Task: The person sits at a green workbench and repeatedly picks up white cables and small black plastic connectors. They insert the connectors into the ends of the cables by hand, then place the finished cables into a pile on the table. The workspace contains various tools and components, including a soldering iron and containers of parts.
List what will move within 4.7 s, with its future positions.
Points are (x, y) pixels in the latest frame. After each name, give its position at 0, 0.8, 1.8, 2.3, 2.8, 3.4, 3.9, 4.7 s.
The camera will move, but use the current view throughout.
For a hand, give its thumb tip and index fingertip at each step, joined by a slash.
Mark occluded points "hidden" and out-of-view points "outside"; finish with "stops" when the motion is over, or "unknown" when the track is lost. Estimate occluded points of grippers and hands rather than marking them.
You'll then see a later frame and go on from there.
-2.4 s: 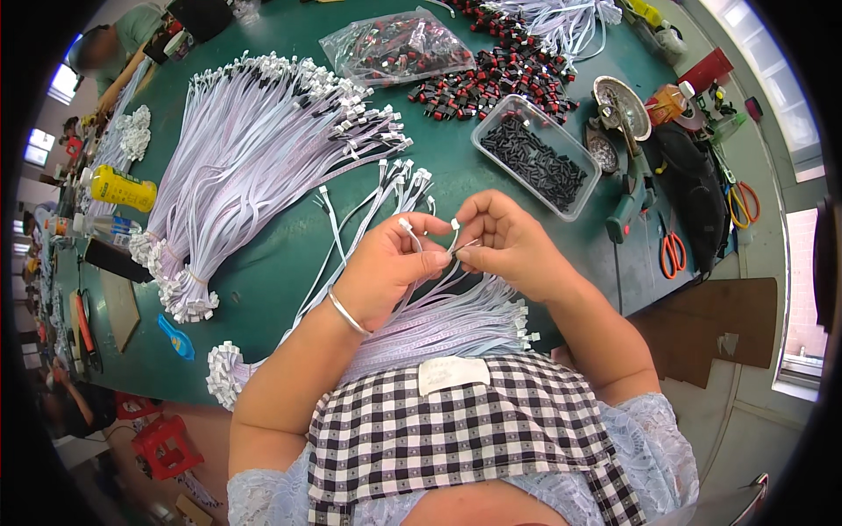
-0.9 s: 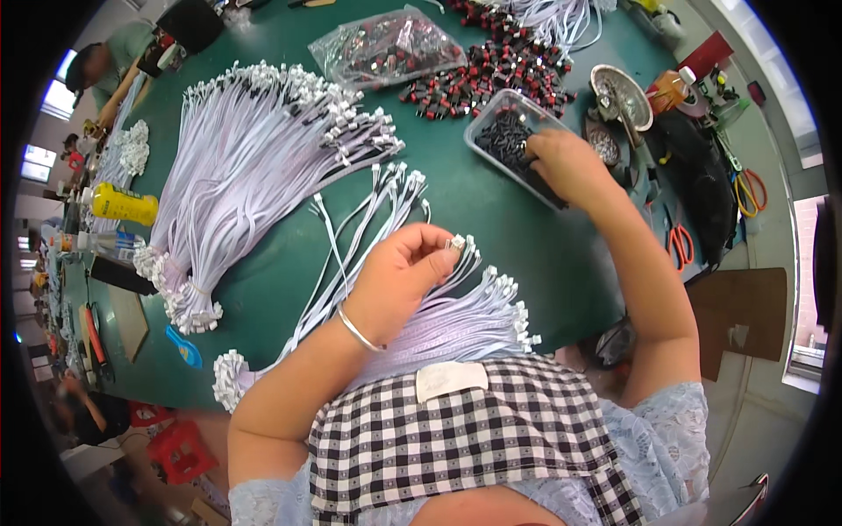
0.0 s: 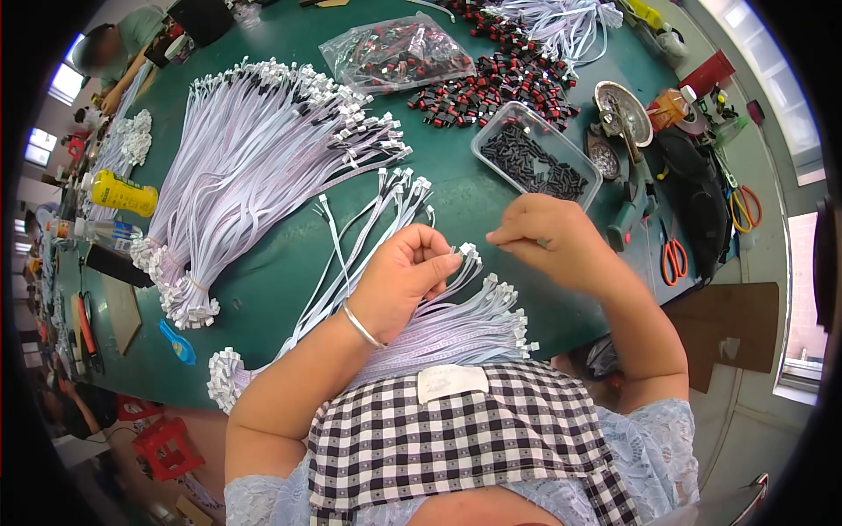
white cable with connector: (462, 254) (464, 265) (464, 275) (452, 274) (436, 228) (436, 228) (436, 228) hidden
small black sleeve: hidden (466, 249) (475, 265) (455, 265) hidden hidden hidden hidden
left hand: (456, 258)/(445, 254) (459, 268)/(451, 263) (467, 284)/(466, 263) (449, 273)/(442, 238) (445, 272)/(435, 264) (434, 292)/(438, 273) (431, 285)/(428, 277) (439, 277)/(430, 273)
right hand: (508, 248)/(495, 232) (477, 251)/(470, 244) (488, 261)/(476, 252) (464, 263)/(454, 250) (549, 172)/(548, 163) (544, 185)/(543, 179) (532, 176)/(528, 161) (554, 170)/(555, 166)

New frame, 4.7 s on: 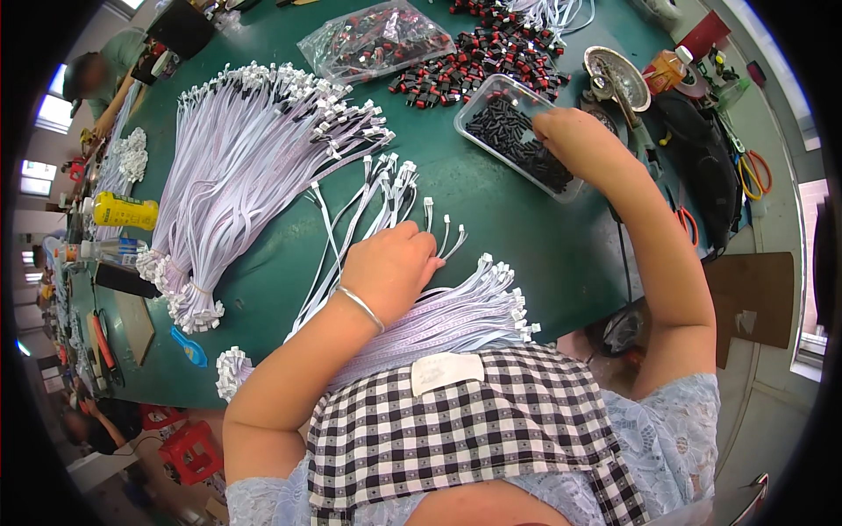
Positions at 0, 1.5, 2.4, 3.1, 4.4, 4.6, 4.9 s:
white cable with connector: (443, 237) (434, 232) (425, 236) (431, 220) (450, 233) (442, 223) (436, 228)
small black sleeve: hidden (442, 217) (455, 235) (461, 244) hidden hidden hidden
left hand: (434, 261)/(425, 258) (454, 250)/(454, 250) (445, 250)/(441, 248) (436, 274)/(437, 241) (440, 255)/(447, 239) (443, 242)/(445, 231) (440, 247)/(435, 241)
right hand: (548, 142)/(548, 138) (455, 219)/(447, 208) (468, 235)/(463, 225) (467, 253)/(460, 236) (534, 156)/(548, 145) (536, 155)/(547, 140) (552, 155)/(555, 151)

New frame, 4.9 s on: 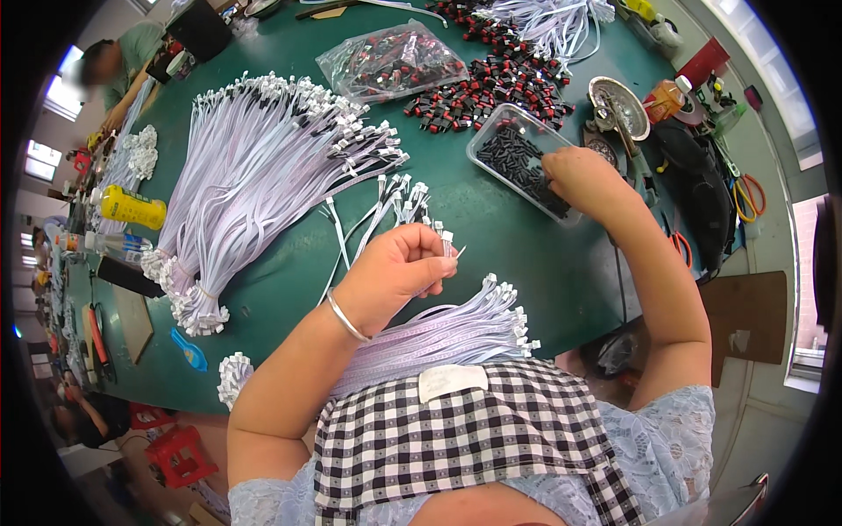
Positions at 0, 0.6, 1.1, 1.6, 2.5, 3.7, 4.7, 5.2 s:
white cable with connector: (447, 247) (447, 258) (445, 251) (443, 248) (444, 251) (444, 252) (447, 264) (421, 268)
small black sleeve: hidden hidden hidden (477, 244) (465, 247) (465, 255) (462, 257) hidden
left hand: (450, 265)/(446, 260) (447, 272)/(432, 264) (451, 264)/(452, 255) (445, 262)/(448, 253) (448, 262)/(451, 257) (447, 261)/(452, 257) (446, 282)/(453, 263) (407, 237)/(403, 208)
right hand: (555, 181)/(557, 177) (552, 172)/(545, 169) (528, 255)/(521, 248) (485, 247)/(477, 232) (474, 248)/(470, 238) (478, 256)/(473, 248) (470, 258)/(468, 250) (438, 233)/(433, 191)

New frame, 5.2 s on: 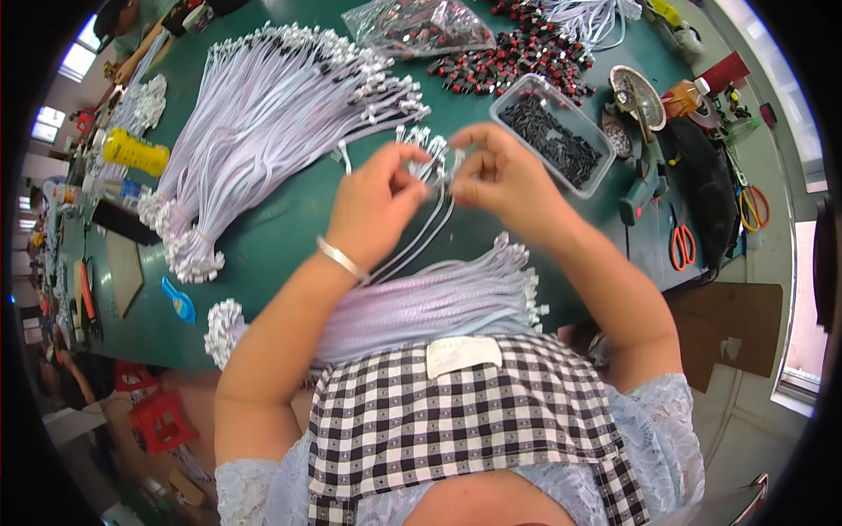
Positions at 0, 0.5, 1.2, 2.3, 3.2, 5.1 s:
tied bundle of white cables: (408, 305) (395, 340) (363, 279) (405, 298) (415, 294) (415, 294)
white cable with connector: (434, 224) (423, 239) (423, 239) hidden hidden hidden
left hand: (422, 191)/(420, 162) (372, 282)/(375, 250) (333, 252)/(326, 228) (420, 218)/(431, 198) (437, 225)/(435, 208) (466, 226)/(473, 206)
right hand: (455, 189)/(453, 147) (482, 333)/(461, 297) (464, 273)/(438, 239) (471, 294)/(473, 255) (569, 151)/(568, 141) (578, 131)/(572, 121)

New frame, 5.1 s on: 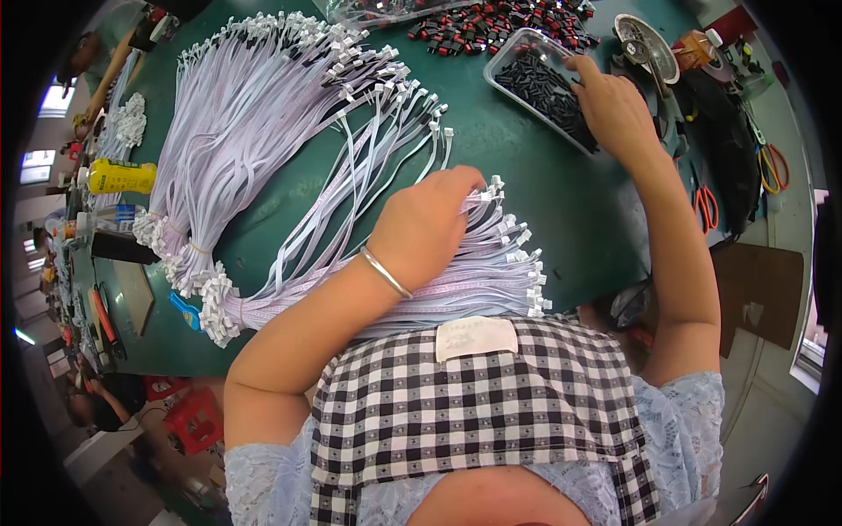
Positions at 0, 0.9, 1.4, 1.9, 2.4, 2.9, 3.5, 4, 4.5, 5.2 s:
white cable with connector: hidden (456, 187) (454, 177) (458, 177) (460, 180) (458, 180) (459, 185) (463, 182) (455, 206) (455, 206)
white cable with connector: hidden (444, 176) (436, 170) (437, 170) (439, 172) (437, 171) (429, 168) (428, 164) (434, 164) (451, 168)
small black sleeve: hidden (524, 170) (493, 172) (488, 180) (482, 183) (479, 183) (472, 189) hidden hidden hidden
left hand: (469, 204)/(474, 181) (462, 191)/(463, 178) (457, 188)/(459, 180) (461, 195)/(460, 188) (463, 194)/(463, 190) (459, 193)/(461, 190) (451, 201)/(453, 175) (447, 199)/(445, 175) (424, 178)/(429, 166) (447, 185)/(444, 173)
right hand: (584, 89)/(576, 78) (529, 172)/(523, 161) (499, 170)/(490, 158) (497, 180)/(493, 175) (492, 189)/(491, 177) (494, 191)/(489, 177) (478, 192)/(477, 165) (461, 198)/(458, 175) (510, 174)/(494, 140) (571, 108)/(566, 103)

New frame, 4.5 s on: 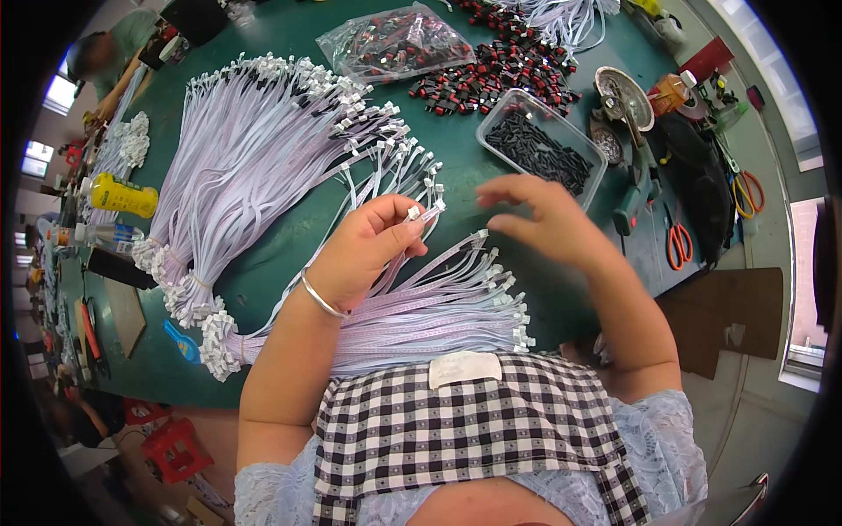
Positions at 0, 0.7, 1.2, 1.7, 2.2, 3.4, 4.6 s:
white cable with connector: (429, 216) (443, 219) (459, 238) (451, 229) (452, 228) (450, 230) (443, 234)
white cable with connector: (410, 217) (418, 224) (429, 237) (423, 230) (424, 230) (422, 229) (416, 226)
small black sleeve: hidden hidden (509, 206) (476, 225) (472, 223) (464, 229) hidden
left hand: (420, 229)/(424, 217) (440, 235)/(437, 224) (453, 246)/(452, 238) (442, 236)/(445, 232) (442, 234)/(446, 233) (441, 236)/(446, 232) (410, 238)/(420, 204)
right hand: (495, 223)/(482, 193) (552, 158)/(548, 153) (517, 206)/(510, 199) (483, 228)/(483, 219) (479, 230)/(480, 220) (467, 238)/(469, 227) (458, 235)/(439, 209)

